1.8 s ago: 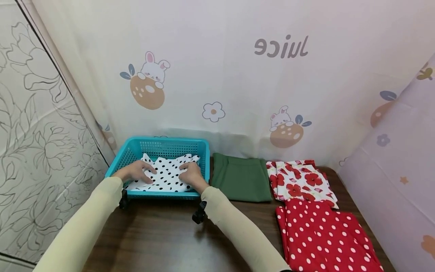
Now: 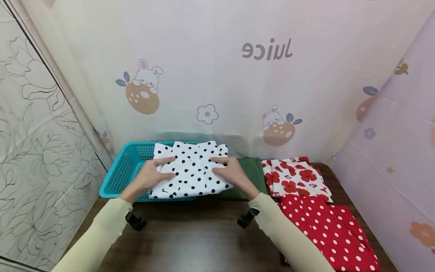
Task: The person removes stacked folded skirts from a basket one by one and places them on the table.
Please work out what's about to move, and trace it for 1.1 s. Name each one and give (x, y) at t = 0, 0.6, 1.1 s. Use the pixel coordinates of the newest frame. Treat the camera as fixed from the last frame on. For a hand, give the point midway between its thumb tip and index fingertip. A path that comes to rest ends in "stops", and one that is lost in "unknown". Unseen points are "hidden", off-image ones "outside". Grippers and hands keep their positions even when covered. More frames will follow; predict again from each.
white skirt with black polka dots: (190, 170) (221, 186) hidden
left hand: (181, 167) (210, 183) unknown
right hand: (217, 165) (247, 182) unknown

